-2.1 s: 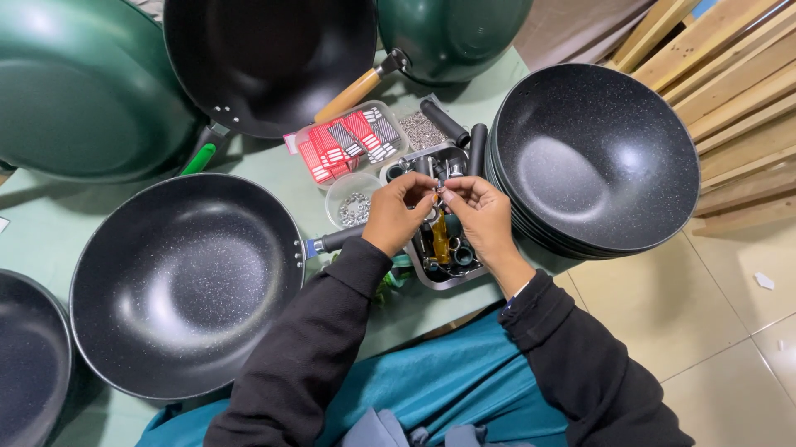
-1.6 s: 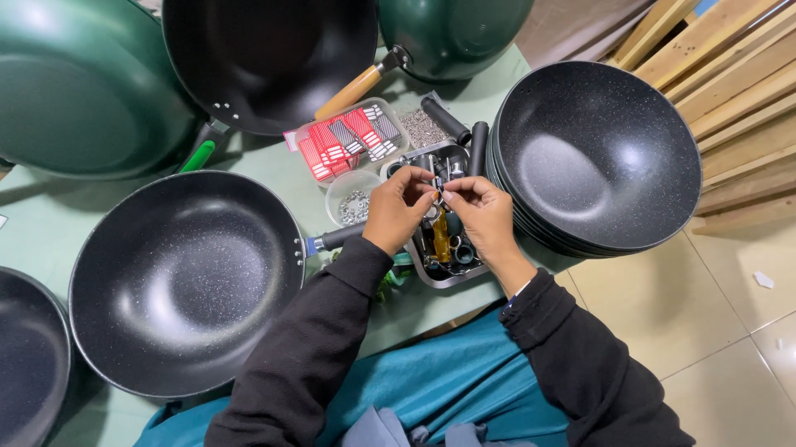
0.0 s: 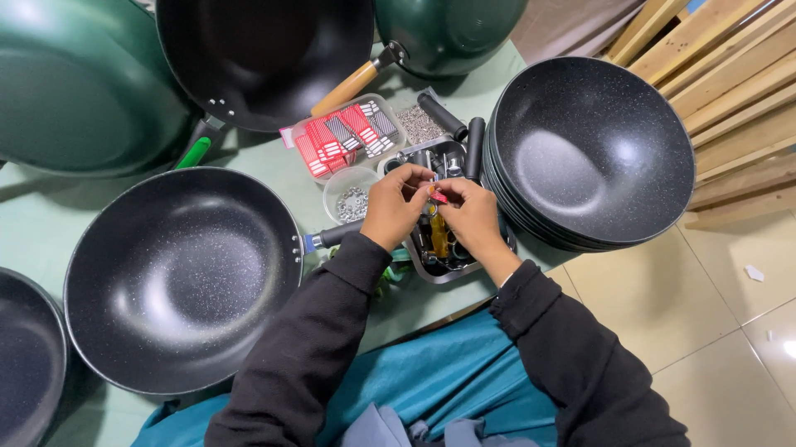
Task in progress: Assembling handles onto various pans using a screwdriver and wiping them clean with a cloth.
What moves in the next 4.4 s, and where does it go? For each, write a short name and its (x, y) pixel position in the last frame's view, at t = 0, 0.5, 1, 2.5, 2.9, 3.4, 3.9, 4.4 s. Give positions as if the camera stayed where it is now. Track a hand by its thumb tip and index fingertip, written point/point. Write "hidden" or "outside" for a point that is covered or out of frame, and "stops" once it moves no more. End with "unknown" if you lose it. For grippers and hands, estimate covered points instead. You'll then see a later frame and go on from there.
red and white hang tag: (439, 196) (437, 194) hidden (433, 187) (433, 188) (433, 187) (431, 186) (431, 179)
right hand: (441, 207)/(434, 188) (442, 202)/(434, 187) (430, 199)/(430, 185) (431, 190)/(430, 190) (436, 191)/(435, 191) stops

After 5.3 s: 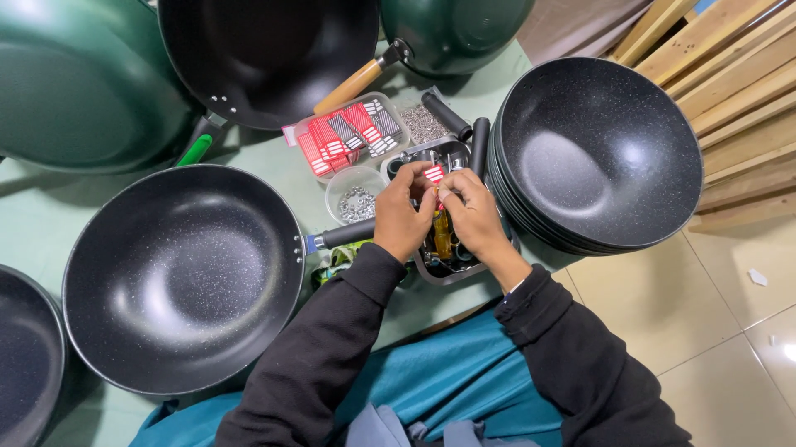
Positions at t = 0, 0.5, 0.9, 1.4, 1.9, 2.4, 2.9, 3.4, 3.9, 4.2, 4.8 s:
red and white hang tag: (434, 178) (434, 168) (433, 190) (435, 167) (440, 204) (433, 176) (428, 174) (438, 175) (474, 164) (484, 175) (443, 235)
left hand: (433, 191)/(431, 165) (428, 190)/(424, 170) (429, 193)/(425, 172) (429, 191)/(425, 170) (429, 191)/(423, 167) (425, 188)/(417, 165) (425, 190)/(419, 164) (427, 191)/(422, 163) (407, 211)/(409, 189) (415, 233)/(418, 217) (438, 220)/(430, 215)
right hand: (443, 195)/(440, 200) (437, 191)/(438, 201) (440, 197)/(438, 205) (438, 191)/(438, 200) (441, 196)/(438, 200) (440, 190)/(436, 194) (439, 191)/(436, 199) (448, 179)/(440, 179) (470, 180)/(471, 160) (488, 194)/(506, 130) (457, 233)/(458, 223)

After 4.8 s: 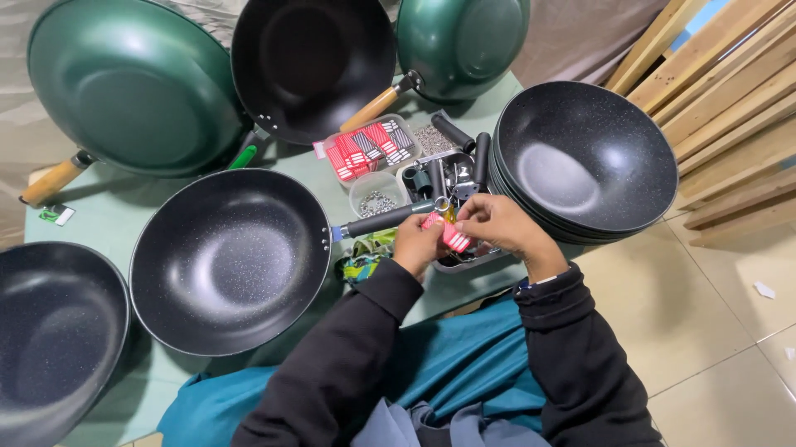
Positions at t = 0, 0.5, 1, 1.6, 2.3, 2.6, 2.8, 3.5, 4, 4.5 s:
black speckled wok with blue-collared black handle: (231, 261) (231, 261) (231, 261) (231, 261) (231, 261) (229, 267) (226, 266) (222, 268) (206, 271) (219, 268)
red and white hang tag: (448, 233) (419, 201) (414, 197) (408, 191) (408, 215) (411, 220) (409, 232) (422, 238) (417, 223) (412, 208)
green and yellow patterned cloth: (367, 257) (367, 257) (367, 257) (367, 257) (367, 257) (367, 257) (367, 257) (392, 276) (308, 254) (181, 252)
left hand: (444, 222)/(437, 219) (410, 199)/(415, 194) (386, 199)/(394, 199) (391, 203)/(394, 200) (392, 211)/(389, 208) (383, 207)/(377, 200) (372, 219)/(369, 214) (386, 287)/(380, 262) (338, 236)/(338, 208) (228, 257)/(212, 228)
right hand: (459, 227)/(460, 220) (466, 212)/(464, 207) (462, 207)/(461, 203) (421, 202)/(418, 189) (427, 207)/(419, 202) (424, 219)/(417, 205) (426, 217)/(419, 206) (426, 207)/(427, 204) (358, 236)/(355, 213) (345, 235)/(343, 217)

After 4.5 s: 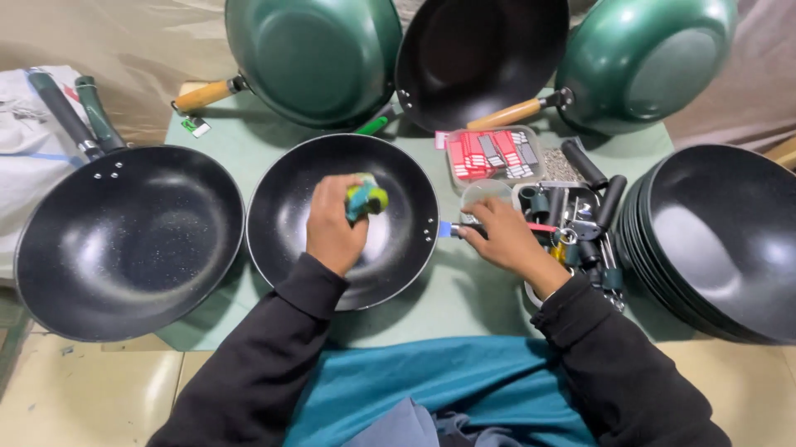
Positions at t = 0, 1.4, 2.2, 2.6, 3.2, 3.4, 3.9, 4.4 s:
green and yellow patterned cloth: (364, 199) (373, 265) (327, 180) (333, 251) (415, 200) (373, 163) (308, 233) (408, 247)
left hand: (360, 214)/(362, 183) (368, 281)/(371, 250) (332, 191)/(323, 171) (327, 237)/(319, 241) (404, 214)/(411, 185) (373, 175)/(372, 149) (308, 237)/(301, 235) (399, 255)/(410, 232)
right hand: (463, 230)/(465, 213) (455, 237)/(456, 222) stops

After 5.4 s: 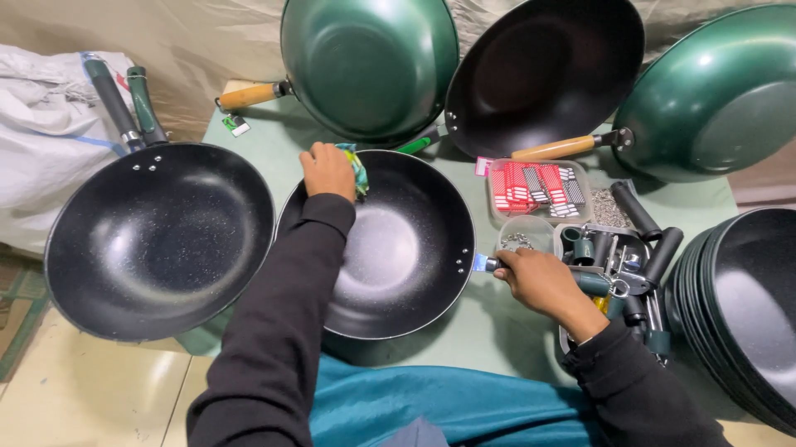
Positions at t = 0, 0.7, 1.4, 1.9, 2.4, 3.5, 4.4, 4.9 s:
green and yellow patterned cloth: (352, 170) (340, 277) (480, 269) (457, 194) (344, 190) (435, 268) (443, 281) (493, 241)
left hand: (339, 155)/(336, 160) (320, 255)/(313, 261) (480, 279)/(464, 244) (454, 193)/(452, 165) (328, 184)/(319, 169) (422, 255)/(428, 251) (429, 288)/(429, 266) (480, 252)/(482, 227)
right hand: (497, 272)/(499, 258) (502, 271)/(505, 257) (506, 269)/(506, 253) (507, 271)/(504, 255) (506, 270)/(505, 255) (508, 269)/(507, 252) (593, 288)/(591, 264) (594, 285)/(596, 259)

